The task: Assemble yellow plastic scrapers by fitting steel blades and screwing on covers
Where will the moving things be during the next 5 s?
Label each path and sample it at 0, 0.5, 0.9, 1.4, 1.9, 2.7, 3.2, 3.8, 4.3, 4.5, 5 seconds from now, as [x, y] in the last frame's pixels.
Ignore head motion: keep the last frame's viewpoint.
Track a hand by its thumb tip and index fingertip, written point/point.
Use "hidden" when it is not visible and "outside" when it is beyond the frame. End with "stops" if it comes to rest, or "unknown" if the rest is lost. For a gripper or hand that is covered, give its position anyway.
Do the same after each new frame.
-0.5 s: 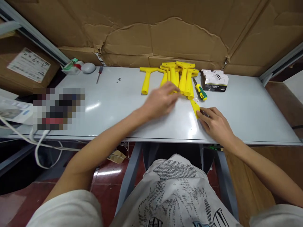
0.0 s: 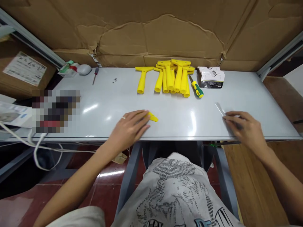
yellow plastic scraper handle: [143, 79] [143, 79] [143, 79] [143, 79] [149, 80] [172, 106] stops
flat yellow cover plate: [151, 116] [127, 97] [121, 95] [123, 96] [119, 96] [119, 96] [119, 96] [119, 96] [119, 96] [119, 96] [127, 88]
thin steel blade: [221, 110] [214, 99] stops
small dark screws: [115, 80] [115, 80] [115, 80] [115, 80] [115, 80] [115, 80] hidden hidden hidden hidden [122, 109]
left hand: [148, 125]/[156, 118] [123, 100]/[129, 100] [121, 96]/[122, 95] [120, 96]/[122, 95] [154, 80]/[147, 71] [168, 109]/[173, 108] unknown
right hand: [227, 121]/[222, 120] [225, 101]/[217, 103] [224, 100]/[216, 102] [223, 92]/[216, 94] [212, 96]/[205, 90] [211, 88]/[209, 89] [197, 98]/[194, 100] [197, 100]/[193, 102] [199, 99]/[195, 100] stops

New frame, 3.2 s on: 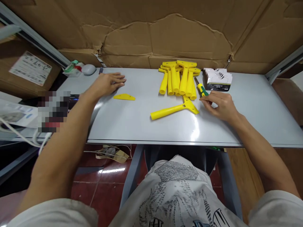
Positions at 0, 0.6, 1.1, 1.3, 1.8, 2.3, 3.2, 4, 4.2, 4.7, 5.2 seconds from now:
yellow plastic scraper handle: [176, 109] [176, 109] [176, 109] [176, 109] [176, 109] [176, 109] [176, 109] [176, 109] [176, 109] [178, 108] [146, 93]
green and yellow screwdriver: [201, 88] [201, 88] [201, 88] [201, 88] [201, 88] [201, 88] [201, 88] [201, 88] [201, 88] [236, 87] [243, 88]
flat yellow cover plate: [124, 97] [124, 97] [124, 97] [124, 97] [131, 89] [139, 78] stops
small dark screws: hidden hidden hidden hidden [125, 110] [125, 110] hidden [134, 95] stops
right hand: [203, 101]/[200, 103] [203, 103]/[199, 104] [206, 102]/[201, 103] [206, 101]/[202, 102] [207, 100]/[203, 102] [207, 100]/[203, 102] [205, 102]/[201, 104] [214, 91]/[212, 94] [207, 92]/[209, 89] [208, 92]/[210, 85] [283, 71]/[261, 77]

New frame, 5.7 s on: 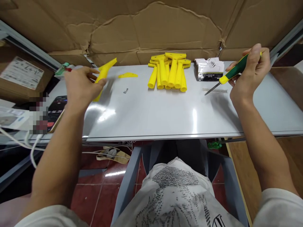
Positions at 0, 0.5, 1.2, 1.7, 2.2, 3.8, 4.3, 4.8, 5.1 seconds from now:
yellow plastic scraper handle: [103, 76] [102, 72] [111, 77] [110, 79] [108, 61] [228, 78] [225, 77] [222, 76] [222, 76]
green and yellow screwdriver: [232, 73] [243, 71] [234, 78] [213, 90] [194, 90] [187, 91] stops
left hand: [107, 81]/[100, 75] [115, 72]/[102, 63] [117, 80]/[109, 74] [115, 81]/[107, 72] [121, 62]/[106, 53] [144, 77]/[148, 76] [156, 82]/[157, 70] unknown
right hand: [253, 52]/[241, 57] [283, 44]/[264, 55] [253, 42]/[241, 59] [204, 78]/[208, 73] [194, 88]/[196, 76] [228, 73]/[225, 71] [223, 71]/[223, 66] [208, 77]/[213, 54] [208, 77]/[211, 59]

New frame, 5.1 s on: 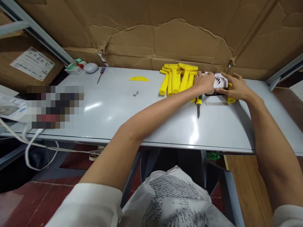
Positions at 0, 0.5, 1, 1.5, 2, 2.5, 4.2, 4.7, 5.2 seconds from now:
yellow plastic scraper handle: [231, 92] [231, 92] [236, 88] [228, 96] stops
green and yellow screwdriver: [199, 102] [199, 102] [199, 102] [199, 102] [199, 99] [205, 97] [193, 94] [201, 94] [196, 94]
left hand: [211, 92]/[213, 79] [212, 90]/[213, 75] [208, 87]/[214, 83] [202, 77]/[205, 69] [175, 74]/[172, 71] unknown
right hand: [217, 90]/[222, 74] [224, 85]/[232, 69] [234, 89]/[233, 85] [237, 78]/[233, 75] [199, 97]/[199, 87] [202, 93]/[201, 82] [187, 92]/[193, 88] [203, 93]/[203, 87] [196, 95]/[193, 88]

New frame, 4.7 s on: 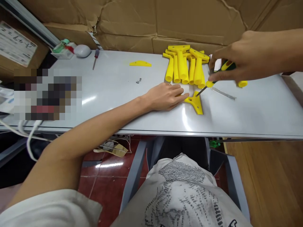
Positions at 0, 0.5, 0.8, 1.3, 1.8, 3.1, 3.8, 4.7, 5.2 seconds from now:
green and yellow screwdriver: [216, 77] [213, 76] [210, 73] [215, 73] [216, 82] [227, 71] [229, 89] [223, 98] [217, 91]
right hand: [214, 78]/[214, 71] [208, 79]/[204, 72] [207, 76]/[205, 66] [216, 75]/[208, 68] [210, 78]/[220, 74] [241, 67]/[228, 58] [246, 86]/[227, 82] [222, 93]/[225, 94] [213, 92]/[209, 98]

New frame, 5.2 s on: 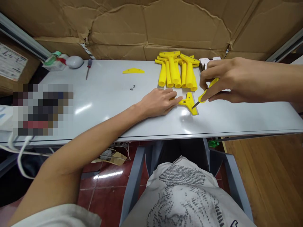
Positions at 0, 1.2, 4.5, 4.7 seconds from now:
green and yellow screwdriver: [206, 94] [211, 93] hidden [215, 82]
right hand: [204, 95]/[200, 100] [213, 98]/[211, 86] unknown

